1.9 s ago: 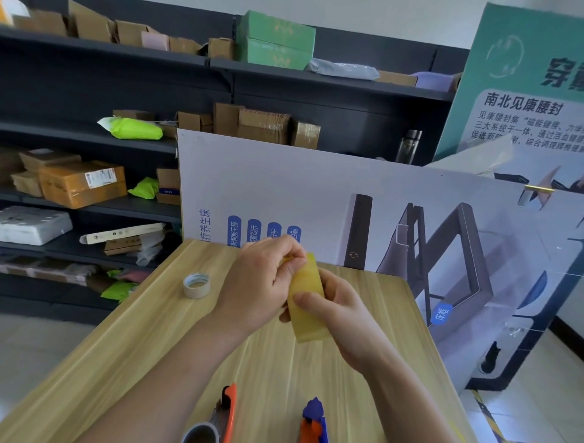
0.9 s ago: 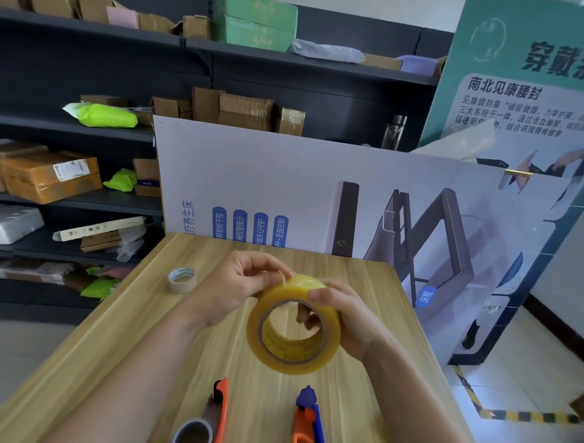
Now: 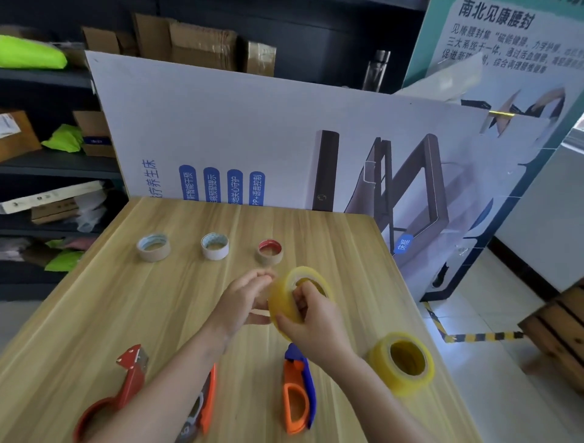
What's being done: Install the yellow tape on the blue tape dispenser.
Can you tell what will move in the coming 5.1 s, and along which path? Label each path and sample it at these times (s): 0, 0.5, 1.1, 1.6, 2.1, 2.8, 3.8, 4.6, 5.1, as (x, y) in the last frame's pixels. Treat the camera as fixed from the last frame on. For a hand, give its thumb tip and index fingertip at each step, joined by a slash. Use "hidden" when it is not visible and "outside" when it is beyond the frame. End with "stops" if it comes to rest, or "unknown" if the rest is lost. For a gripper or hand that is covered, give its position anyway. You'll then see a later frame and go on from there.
yellow tape roll: (300, 300) (283, 383) (290, 401) (302, 414) (307, 406) (293, 411) (295, 311) (298, 280) (304, 279)
blue and orange tape dispenser: (297, 388) (297, 388) (302, 369) (309, 372) (311, 371) (300, 374) (290, 263) (282, 237) (300, 226)
left hand: (273, 275)/(281, 279) (274, 369)/(273, 351) (280, 381)/(285, 366) (289, 389)/(297, 378) (294, 380)/(303, 366) (281, 383)/(279, 373) (279, 284)/(280, 278) (272, 244)/(264, 213) (281, 242)/(276, 209)
right hand: (276, 311)/(292, 307) (314, 343)/(316, 348) (319, 369)/(310, 364) (318, 376)/(311, 367) (327, 374)/(316, 370) (307, 397)/(310, 378) (296, 292)/(297, 271) (289, 267)/(292, 261) (305, 260)/(278, 263)

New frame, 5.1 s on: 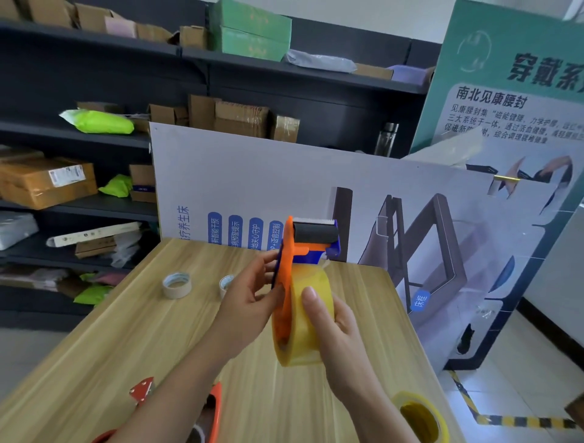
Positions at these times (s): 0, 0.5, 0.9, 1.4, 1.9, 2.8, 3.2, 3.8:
yellow tape roll: (305, 315) (311, 294) (310, 295) (302, 302) (295, 318) (288, 319) (283, 324) (282, 327)
blue and orange tape dispenser: (294, 263) (302, 246) (305, 242) (304, 251) (277, 277) (267, 277) (266, 281) (257, 285)
left hand: (289, 283)/(286, 255) (297, 256)/(287, 222) (305, 246)/(297, 253) (296, 233)/(284, 241) (289, 215)/(278, 221) (251, 190)/(247, 198) (247, 183)/(242, 189) (237, 174)/(231, 183)
right hand: (304, 296)/(284, 299) (301, 279)/(293, 293) (296, 289)/(294, 296) (283, 298)/(291, 303) (278, 313)/(275, 320) (273, 314)/(273, 318) (277, 309)/(269, 319) (274, 296)/(270, 315)

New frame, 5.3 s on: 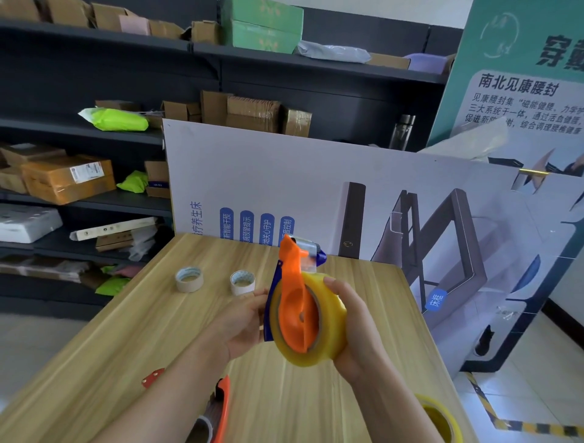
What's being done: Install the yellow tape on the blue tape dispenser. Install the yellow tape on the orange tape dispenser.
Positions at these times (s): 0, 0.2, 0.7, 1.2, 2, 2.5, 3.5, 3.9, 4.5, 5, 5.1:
yellow tape roll: (310, 320) (307, 326) (307, 335) (312, 346) (312, 373) outside outside outside outside stops
blue and orange tape dispenser: (291, 288) (290, 292) (291, 301) (295, 307) (296, 344) (302, 437) outside outside (312, 429) stops
yellow tape roll: (437, 420) (437, 420) (437, 420) (437, 420) (437, 420) (437, 420) (437, 420) (437, 420) (424, 421) (432, 423) (432, 416)
left hand: (276, 298)/(287, 296) (273, 299)/(288, 306) (265, 321)/(290, 323) (278, 325)/(285, 316) (285, 382)/(292, 381) outside (302, 439)/outside (303, 439)/outside (391, 407)/(379, 392) (409, 398)/(404, 396) (410, 391)/(405, 387)
right hand: (318, 280)/(308, 286) (317, 283)/(307, 289) (319, 290)/(308, 301) (323, 300)/(314, 308) (317, 339)/(306, 350) (315, 401)/(310, 435) (310, 431)/outside (312, 427)/outside (430, 414)/(443, 411) (450, 426)/(454, 427) (448, 417)/(454, 422)

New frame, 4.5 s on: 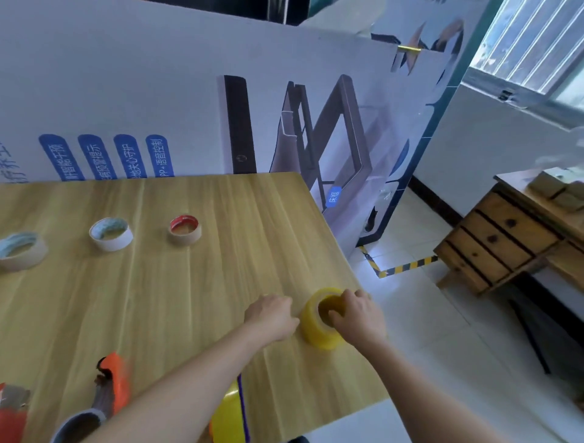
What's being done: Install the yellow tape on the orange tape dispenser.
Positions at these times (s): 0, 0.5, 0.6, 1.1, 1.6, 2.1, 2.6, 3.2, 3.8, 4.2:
yellow tape roll: (327, 314) (328, 315) (327, 310) (317, 236) (300, 197) (294, 185) (287, 170) (298, 175) (262, 201) (146, 225)
left hand: (297, 314)/(287, 303) (314, 296)/(310, 295) (314, 290)/(310, 287) (314, 224)/(307, 203) (318, 195)/(291, 150) (281, 177)/(293, 175) (271, 146)/(273, 154) (312, 147)/(274, 131) (255, 156)/(243, 164) (143, 219)/(112, 161)
right hand: (331, 306)/(342, 298) (348, 305)/(351, 305) (346, 299)/(351, 301) (334, 226)/(332, 221) (322, 190)/(316, 169) (311, 171)/(308, 155) (296, 167)/(293, 190) (312, 139)/(282, 161) (272, 189)/(241, 183) (145, 191)/(99, 208)

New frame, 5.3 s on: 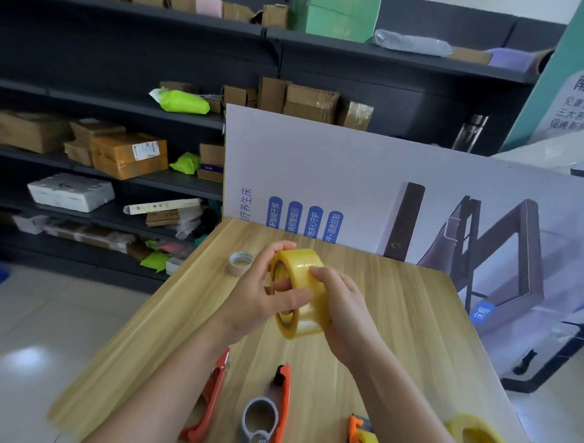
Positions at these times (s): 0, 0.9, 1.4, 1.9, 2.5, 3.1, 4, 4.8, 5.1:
yellow tape roll: (299, 292) (271, 278) (265, 277) (261, 313) (257, 308) (275, 311) (252, 421) (262, 417) (263, 415)
orange and grey tape dispenser: (271, 407) (271, 407) (271, 407) (271, 407) (271, 407) (271, 407) (271, 407) (278, 395) (276, 393)
left hand: (312, 296)/(301, 246) (272, 243)/(276, 243) (254, 234)/(256, 243) (247, 278)/(261, 277) (259, 269)/(258, 278) (250, 291)/(250, 293) (248, 405)/(260, 384) (259, 399)/(273, 378) (260, 397)/(274, 376)
right hand: (309, 270)/(295, 273) (265, 280)/(263, 268) (263, 277)/(260, 272) (267, 289)/(266, 299) (269, 276)/(282, 298) (245, 317)/(266, 311) (285, 388)/(293, 399) (296, 370)/(302, 376) (278, 395)/(279, 391)

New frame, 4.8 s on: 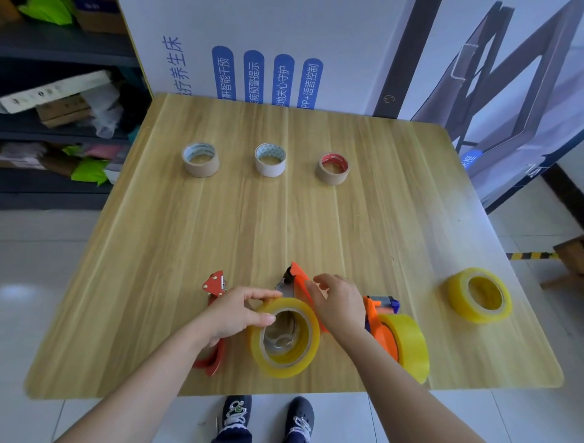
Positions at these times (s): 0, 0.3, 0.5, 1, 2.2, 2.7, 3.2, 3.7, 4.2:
yellow tape roll: (285, 337) (283, 332) (277, 329) (274, 324) (280, 269) (281, 263) (264, 219) (266, 194) (294, 198)
orange and grey tape dispenser: (294, 306) (291, 306) (291, 306) (283, 306) (294, 220) (294, 206) (248, 131) (238, 41) (264, 30)
left hand: (276, 320)/(286, 295) (275, 315)/(286, 292) (270, 311)/(281, 289) (260, 291)/(265, 286) (259, 229)/(312, 234) (253, 233)/(311, 223) (279, 248)/(266, 137) (201, 13)/(223, 23) outside
right hand: (308, 277)/(313, 279) (295, 309)/(293, 302) (292, 308)/(289, 302) (299, 298)/(292, 300) (303, 241)/(302, 222) (300, 225)/(314, 201) (284, 221)/(269, 220) (224, 241)/(227, 187) (248, 184)/(256, 146)

